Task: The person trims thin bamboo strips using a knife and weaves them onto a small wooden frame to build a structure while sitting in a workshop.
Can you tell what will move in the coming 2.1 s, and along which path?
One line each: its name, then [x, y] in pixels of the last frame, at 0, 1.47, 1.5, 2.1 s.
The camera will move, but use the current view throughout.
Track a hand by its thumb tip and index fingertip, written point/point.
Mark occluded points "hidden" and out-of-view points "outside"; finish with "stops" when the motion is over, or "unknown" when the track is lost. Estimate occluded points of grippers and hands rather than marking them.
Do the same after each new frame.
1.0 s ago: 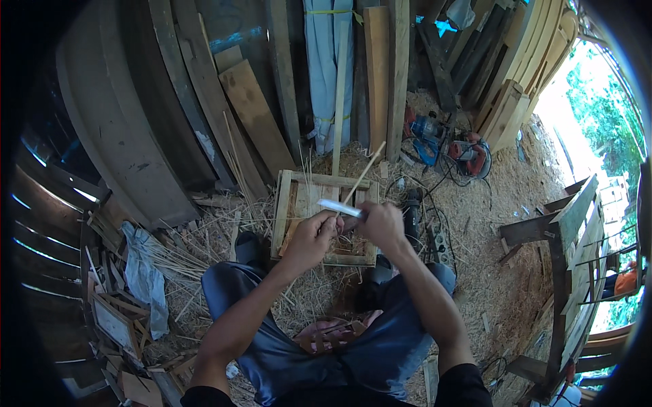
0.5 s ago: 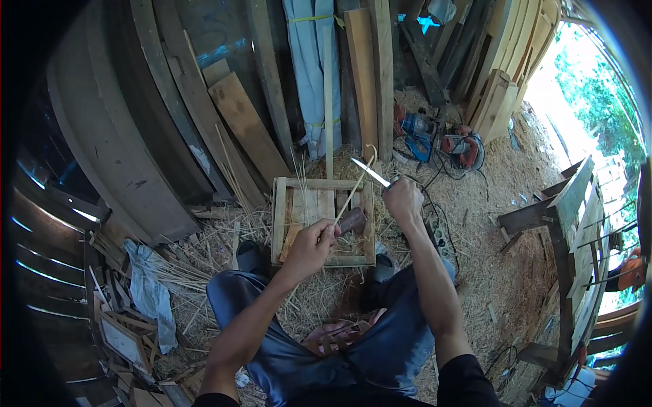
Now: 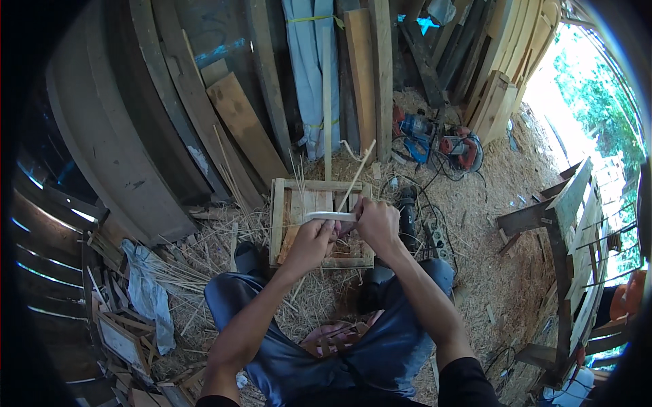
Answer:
right hand: [362, 206]/[366, 208] [356, 216]/[358, 215] [358, 214]/[360, 213] [350, 221]/[356, 222]

